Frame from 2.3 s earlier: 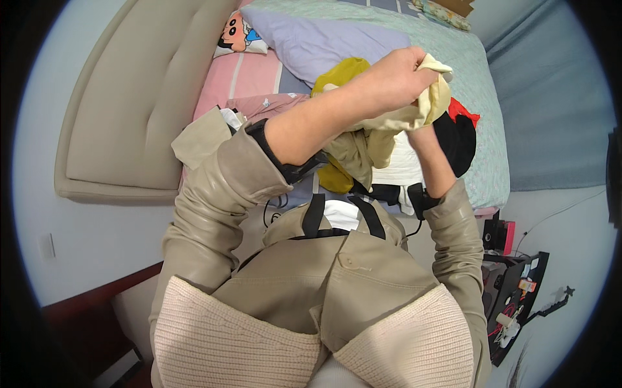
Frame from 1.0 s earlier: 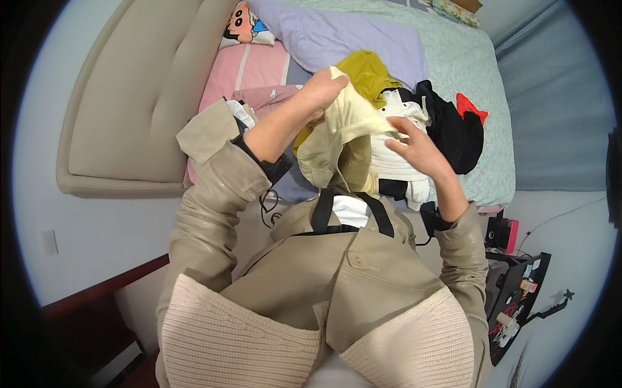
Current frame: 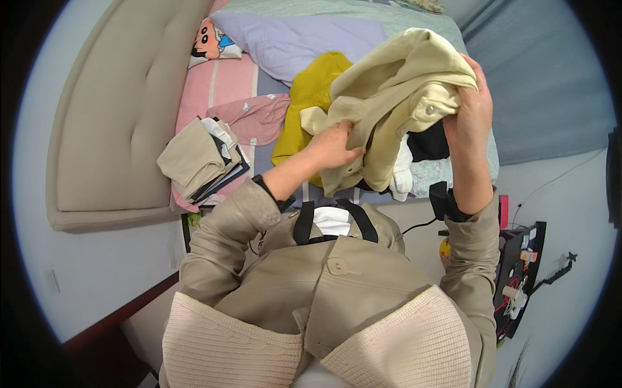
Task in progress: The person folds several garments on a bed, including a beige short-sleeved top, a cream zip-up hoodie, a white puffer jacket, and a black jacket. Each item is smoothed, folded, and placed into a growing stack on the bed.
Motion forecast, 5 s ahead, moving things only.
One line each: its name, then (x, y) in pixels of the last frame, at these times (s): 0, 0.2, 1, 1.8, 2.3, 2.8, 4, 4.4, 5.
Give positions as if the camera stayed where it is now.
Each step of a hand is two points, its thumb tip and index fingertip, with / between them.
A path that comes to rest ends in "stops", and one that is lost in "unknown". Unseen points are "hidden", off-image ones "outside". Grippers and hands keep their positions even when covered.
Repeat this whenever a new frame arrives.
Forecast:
pale yellow jacket: (387, 109) (415, 123) (411, 224) (396, 130) (367, 127) (361, 132) (365, 131) (361, 129) (360, 128)
left hand: (359, 151)/(348, 126) (374, 155)/(363, 133) (365, 240)/(369, 226) (369, 99)/(346, 85) (343, 183)/(337, 182) (338, 175)/(325, 166) (312, 151)/(303, 147) (282, 142)/(275, 140) (380, 166)/(374, 164)
right hand: (457, 72)/(454, 53) (482, 115)/(484, 93) (474, 249)/(477, 234) (454, 109)/(463, 92) (391, 149)/(388, 149) (362, 108)/(366, 107) (369, 97)/(370, 97) (359, 93)/(361, 90) (367, 75)/(368, 74)

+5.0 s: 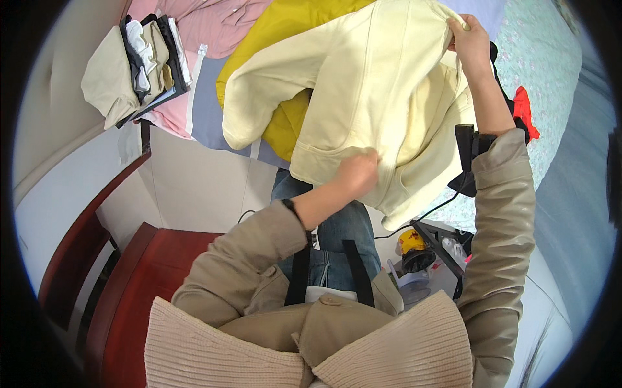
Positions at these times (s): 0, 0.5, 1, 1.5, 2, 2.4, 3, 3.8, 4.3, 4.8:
pale yellow jacket: (377, 102) (396, 108) (401, 108) (400, 112) (409, 118) (400, 114) (400, 116) (390, 108) (389, 104) (395, 115)
left hand: (373, 175)/(367, 165) (378, 178)/(384, 162) (380, 193)/(389, 182) (404, 189)/(403, 179) (422, 201)/(421, 188) (402, 175)/(393, 164) (406, 191)/(397, 171) (412, 182)/(395, 171) (413, 192)/(407, 187) (365, 168)/(363, 164)
right hand: (448, 19)/(450, 18) (428, 118)/(444, 117) (448, 107)/(446, 102) (446, 107)/(451, 110) (469, 106)/(468, 90) (433, 157)/(432, 152) (425, 201)/(421, 206) (457, 65)/(459, 52) (499, 69)/(500, 68) (486, 106)/(502, 99)

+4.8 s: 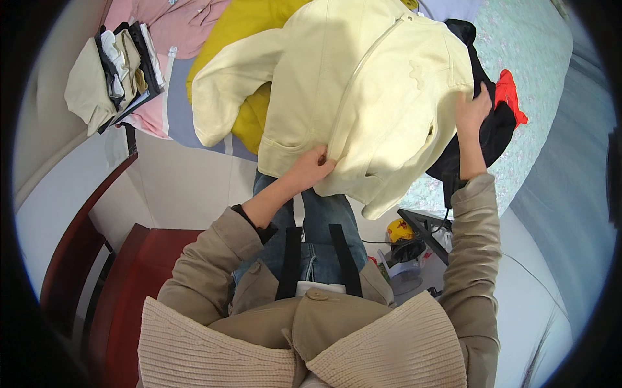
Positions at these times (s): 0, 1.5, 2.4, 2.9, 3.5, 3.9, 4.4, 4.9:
pale yellow jacket: (362, 102) (355, 93) (344, 94) (340, 91) (354, 93) (374, 96) (368, 94) (389, 107)
left hand: (333, 158)/(332, 155) (290, 146)/(283, 137) (174, 107)/(178, 114) (162, 119)/(167, 114) (368, 196)/(378, 142) (309, 105)/(309, 81) (345, 115)/(349, 90) (345, 108)/(343, 86)
right hand: (464, 89)/(482, 81) (409, 47)/(424, 37) (313, 110)/(313, 87) (311, 106)/(316, 86) (456, 100)/(438, 87) (443, 107)/(437, 102) (429, 171)/(434, 171) (507, 182)/(494, 174)

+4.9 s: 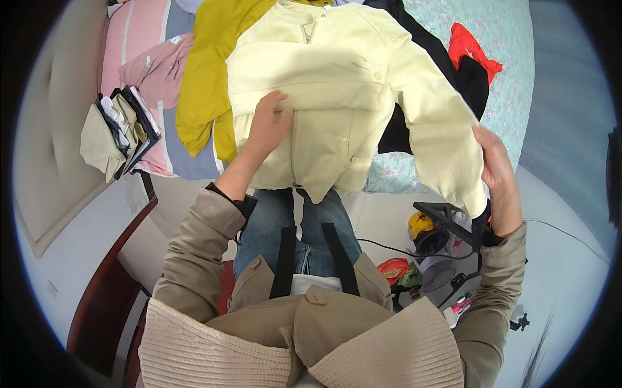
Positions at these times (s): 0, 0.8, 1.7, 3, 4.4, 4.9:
pale yellow jacket: (316, 97) (311, 95) (275, 95) (263, 117) (287, 131) (267, 134)
left hand: (288, 111)/(282, 94) (240, 89)/(236, 90) (242, 95)/(254, 89) (225, 105)/(236, 108) (255, 161)/(255, 156) (243, 156)/(241, 154)
right hand: (471, 127)/(456, 125) (397, 97)/(400, 100) (241, 135)/(248, 106) (292, 116)/(299, 113) (320, 140)/(338, 130) (283, 147)/(281, 131)

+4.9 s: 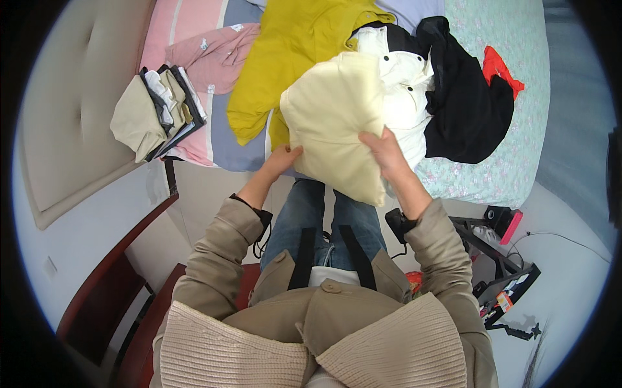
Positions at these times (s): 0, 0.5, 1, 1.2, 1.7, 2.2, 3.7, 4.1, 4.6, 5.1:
pale yellow jacket: (335, 126) (374, 64) (365, 105) (366, 110) (364, 111) (360, 120) (356, 116) (360, 120) (444, 167) (537, 188)
left hand: (302, 147)/(296, 147) (287, 113)/(297, 122) (323, 138)/(311, 133) (325, 150)/(313, 144) (309, 120)/(300, 111) (391, 65)/(386, 62) (313, 128)/(301, 132) (316, 132)/(322, 137) (401, 162)/(394, 157) (515, 190)/(505, 182)
right hand: (363, 134)/(358, 121) (387, 135)/(379, 126) (368, 155)/(373, 140) (398, 142)/(419, 131) (395, 158)/(404, 143) (388, 165)/(394, 152) (400, 146)/(402, 136) (402, 138)/(399, 134) (472, 199)/(467, 186) (545, 214)/(543, 207)

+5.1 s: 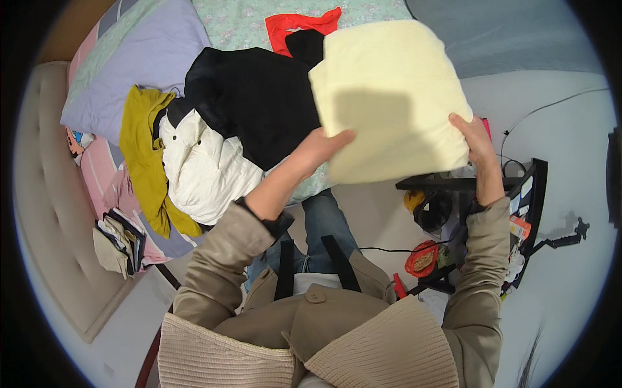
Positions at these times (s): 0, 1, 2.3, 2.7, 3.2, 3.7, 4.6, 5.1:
pale yellow jacket: (391, 102) (379, 97) stops
white puffer jacket: (204, 170) (178, 180) (282, 236) (272, 310) (146, 289) (101, 241) (82, 281) (112, 320)
left hand: (344, 137)/(341, 135) (209, 188)/(204, 193) (136, 242)/(139, 230) (132, 268)/(105, 218) (90, 299)/(88, 257) unknown
right hand: (449, 116)/(448, 108) (345, 158)/(347, 149) outside/(409, 386) outside (147, 281)/(52, 181) (183, 109)/(165, 110) (142, 143)/(145, 128) (105, 247)/(87, 247)

